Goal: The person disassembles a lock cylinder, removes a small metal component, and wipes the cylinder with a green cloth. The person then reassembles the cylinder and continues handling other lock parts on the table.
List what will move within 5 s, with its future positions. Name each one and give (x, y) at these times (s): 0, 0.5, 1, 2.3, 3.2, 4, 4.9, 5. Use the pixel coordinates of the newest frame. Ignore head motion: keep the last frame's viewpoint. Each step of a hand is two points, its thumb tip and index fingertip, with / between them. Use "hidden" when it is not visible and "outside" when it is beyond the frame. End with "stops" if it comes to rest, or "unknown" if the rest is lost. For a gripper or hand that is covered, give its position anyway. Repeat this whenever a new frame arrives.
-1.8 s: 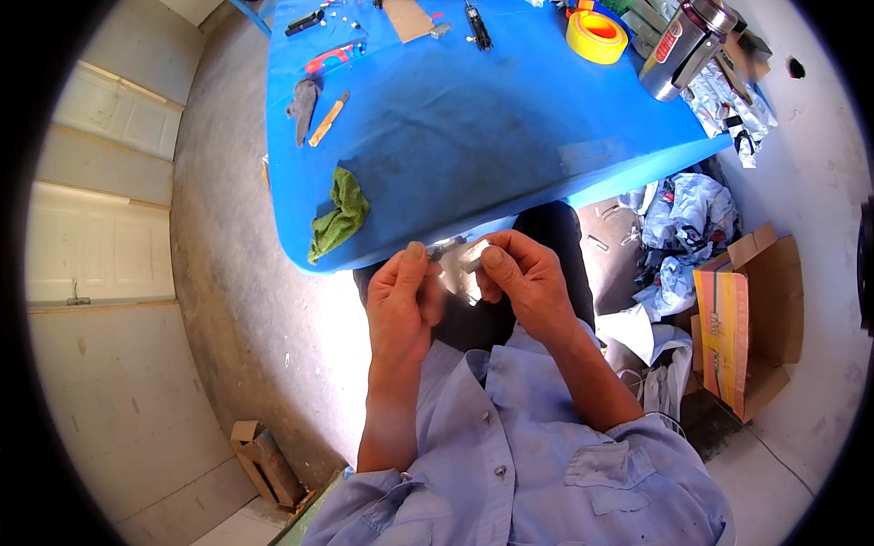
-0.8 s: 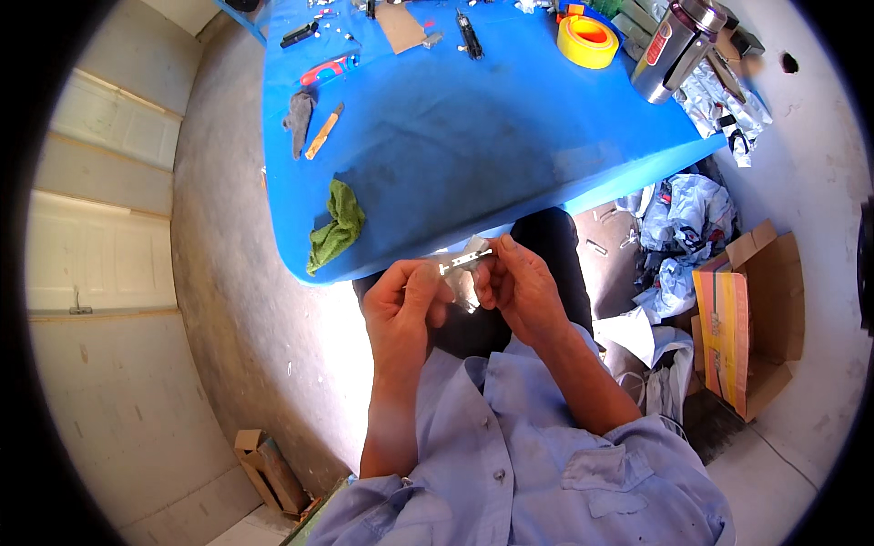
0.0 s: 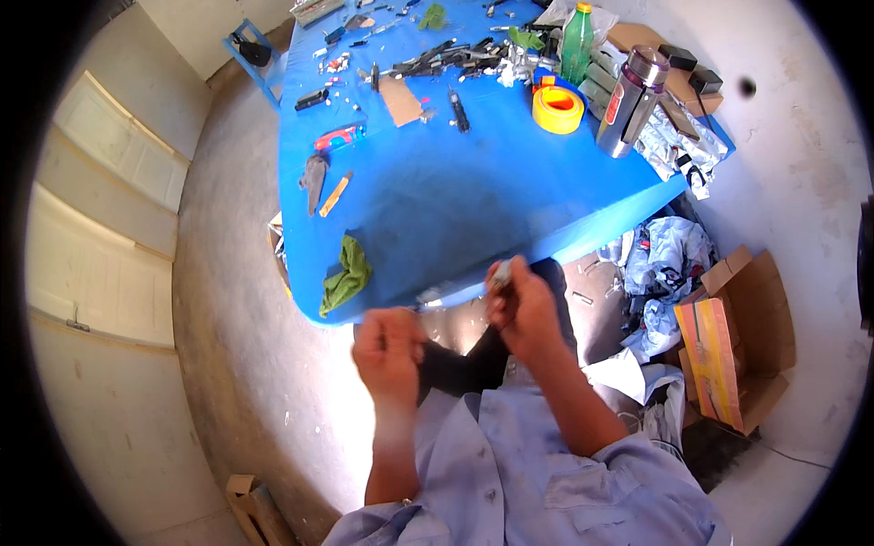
thin flat metal strip tool: (429, 296) (408, 279) (396, 274) (443, 300) (446, 300) (443, 307) stops
small silver metal cylinder: (503, 274) (532, 203) (531, 182) (523, 179) stops
left hand: (398, 312)/(413, 324) (377, 295)/(401, 303) (390, 303)/(404, 297) (427, 308)/(441, 318) (444, 315)/(440, 315) (446, 321)/(444, 324) (443, 328)/(441, 330) (443, 328)/(441, 330)
right hand: (517, 264)/(492, 275) (536, 200)/(533, 197) (534, 177)/(537, 165) (446, 293)/(442, 294) (445, 293)/(447, 297) (453, 291)/(446, 295) (459, 288)/(454, 303) (459, 288)/(453, 303)

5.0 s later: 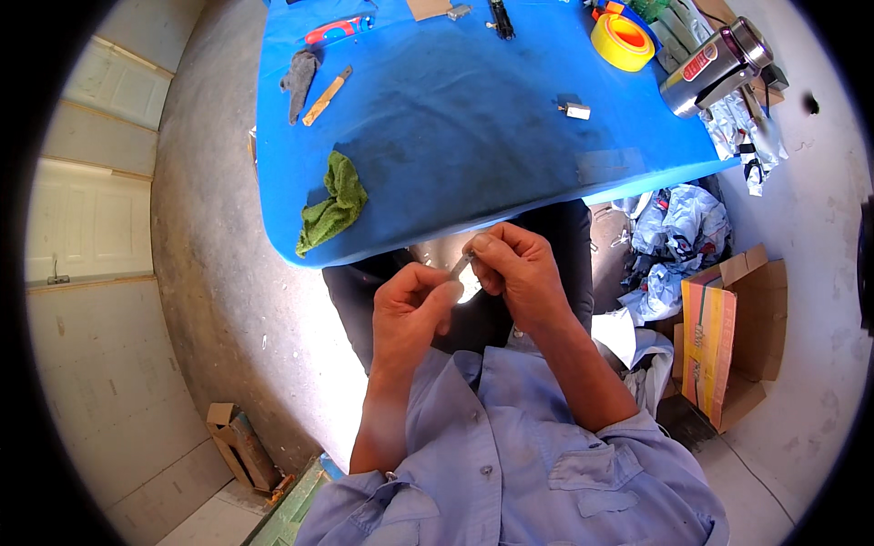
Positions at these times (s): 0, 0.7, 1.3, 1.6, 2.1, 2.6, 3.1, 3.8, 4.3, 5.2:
thin flat metal strip tool: (462, 266) (475, 132) (481, 7) outside (492, 7) outside (504, 0) (515, 3) outside outside
left hand: (454, 285)/(451, 287) (445, 166)/(451, 178) (463, 21)/(464, 32) (472, 6)/(470, 19) (475, 10)/(471, 20) (471, 2)/(471, 12) (481, 1)/(483, 14) outside/(492, 14) outside/(482, 13) (465, 2)/(473, 12)
right hand: (482, 238)/(472, 256) (540, 91)/(523, 105) (565, 54)/(567, 56) (588, 85)/(590, 85) (588, 84)/(590, 84) (588, 85)/(590, 86) (588, 85)/(590, 85) (587, 74)/(591, 76) (501, 4)/(503, 12) (509, 16)/(508, 26)

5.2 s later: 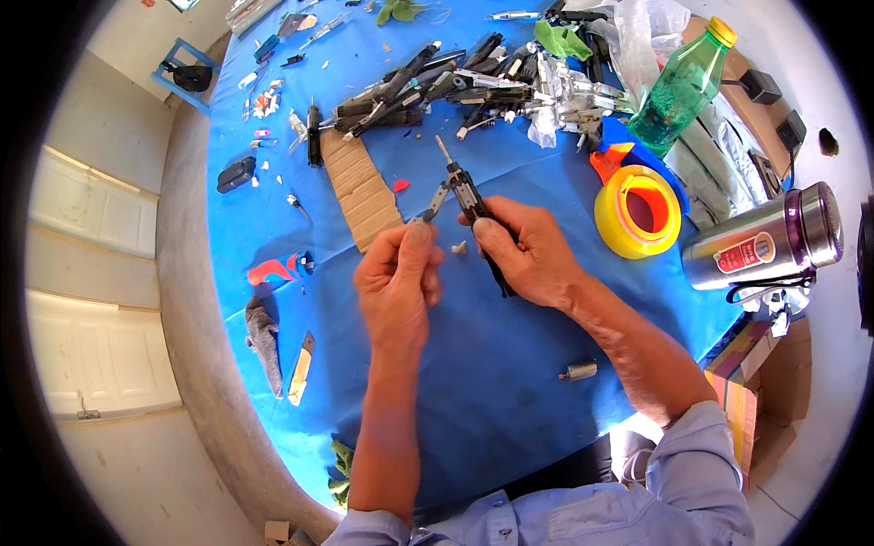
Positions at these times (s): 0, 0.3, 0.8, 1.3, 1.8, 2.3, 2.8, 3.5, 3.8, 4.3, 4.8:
thin flat metal strip tool: (436, 203) (435, 207) (459, 206) (459, 208) (453, 209) (403, 200) (435, 211) (450, 211) (430, 203) (451, 210) (449, 211)
black elongated mechanism with metal shaft: (474, 214) (468, 224) (467, 229) (466, 226) (466, 224) (501, 191) (465, 225) (474, 211) (480, 205) (467, 225) (468, 224)
left hand: (413, 230)/(428, 234) (418, 230)/(431, 232) (435, 231)/(446, 237) (436, 233)/(446, 237) (428, 232)/(439, 237) (379, 230)/(394, 233) (416, 229)/(429, 238) (420, 231)/(433, 239) (407, 230)/(418, 233) (422, 232)/(423, 222) (426, 231)/(433, 227)
right hand: (479, 226)/(481, 233) (476, 237)/(474, 241) (483, 242)/(478, 247) (480, 239)/(475, 242) (479, 237)/(472, 242) (495, 210)/(480, 218) (481, 238)/(477, 241) (488, 227)/(482, 231) (490, 219)/(485, 227) (483, 238)/(479, 241) (483, 237)/(478, 242)

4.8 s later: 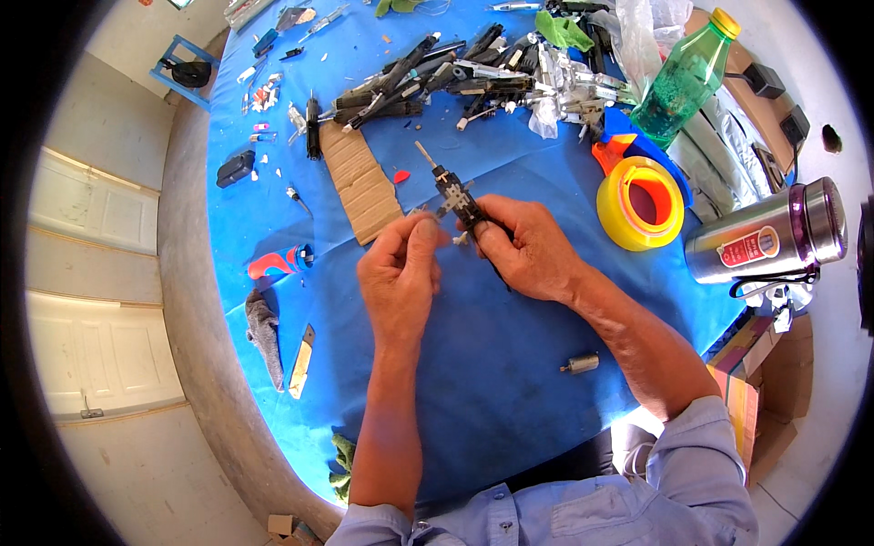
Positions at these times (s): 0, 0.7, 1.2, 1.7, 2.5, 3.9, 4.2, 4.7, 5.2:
thin flat metal strip tool: (449, 202) (435, 216) (435, 203) (435, 200) (421, 181) (541, 378) (511, 426) (541, 483) (471, 478)
small silver metal cylinder: (582, 363) (582, 363) (582, 363) (582, 363) (582, 363) (564, 393) (538, 444) (568, 497) (637, 460)
black elongated mechanism with metal shaft: (468, 216) (471, 211) (475, 204) (465, 214) (488, 152) (471, 163) stops
left hand: (426, 223)/(433, 218) (401, 220)/(431, 223) (404, 223)/(431, 231) (407, 219)/(433, 230) (386, 217)/(414, 224) (507, 396)/(522, 402) (475, 441)/(493, 452) (513, 488)/(530, 497) (441, 492)/(461, 500)
right hand: (484, 229)/(479, 234) (485, 223)/(475, 228) (490, 217)/(487, 224) (482, 227)/(479, 232) (473, 192)/(484, 158) (557, 449)/(560, 444) (559, 450)/(559, 445) (557, 500)/(553, 478) (632, 464)/(627, 437)

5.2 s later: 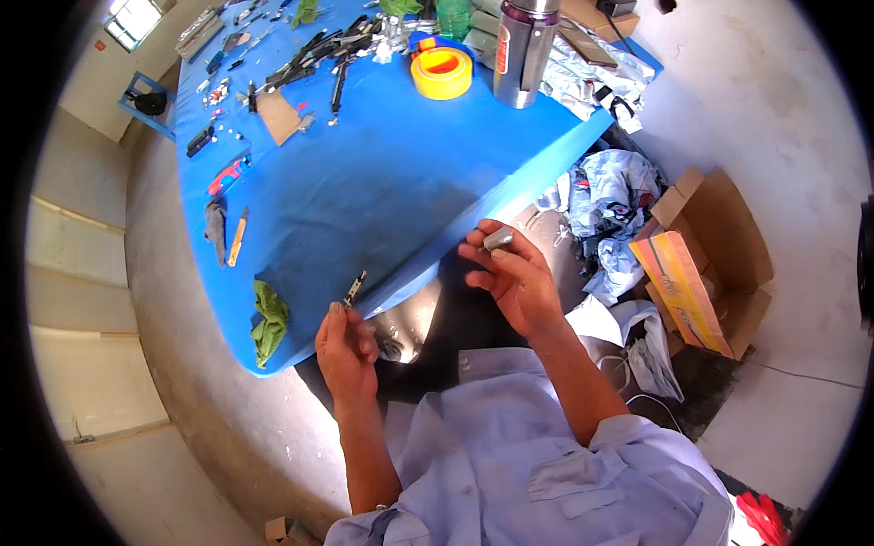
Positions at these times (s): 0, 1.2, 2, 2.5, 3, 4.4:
thin flat metal strip tool: (354, 288) (314, 258) (335, 264) (338, 268) (335, 263) (331, 262)
small silver metal cylinder: (497, 239) hidden (327, 135) (321, 131) (328, 143) (322, 154)
small grey metal cylinder: (306, 121) (306, 121) (306, 121) (314, 124) (324, 129) (316, 152)
left hand: (330, 305)/(350, 318) (301, 278)/(314, 281) (322, 291)/(327, 289) (330, 295)/(328, 291) (323, 292)/(327, 291) (319, 290)/(323, 289)
right hand: (498, 249)/(484, 227) (444, 239)/(443, 240) (333, 140)/(329, 131) (329, 121)/(315, 115) (337, 132)/(329, 125) (328, 157)/(327, 144)

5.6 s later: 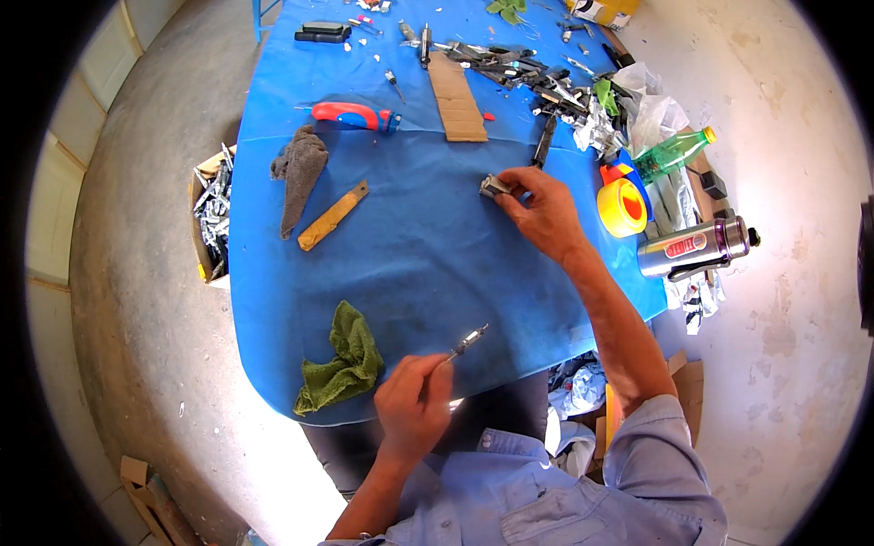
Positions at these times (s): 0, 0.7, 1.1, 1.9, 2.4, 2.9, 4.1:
small silver metal cylinder: (489, 191) (491, 190) (490, 192) (502, 187) (502, 187) (454, 242) (450, 265)
small grey metal cylinder: (496, 183) (497, 174) (496, 182) (514, 169) (489, 204) (458, 233) (460, 250)
right hand: (502, 198)/(504, 177) (504, 188)/(502, 174) (499, 199)/(502, 179) (517, 185)/(514, 173) (494, 223)/(494, 205) (462, 248)/(468, 228) (463, 262)/(466, 263)

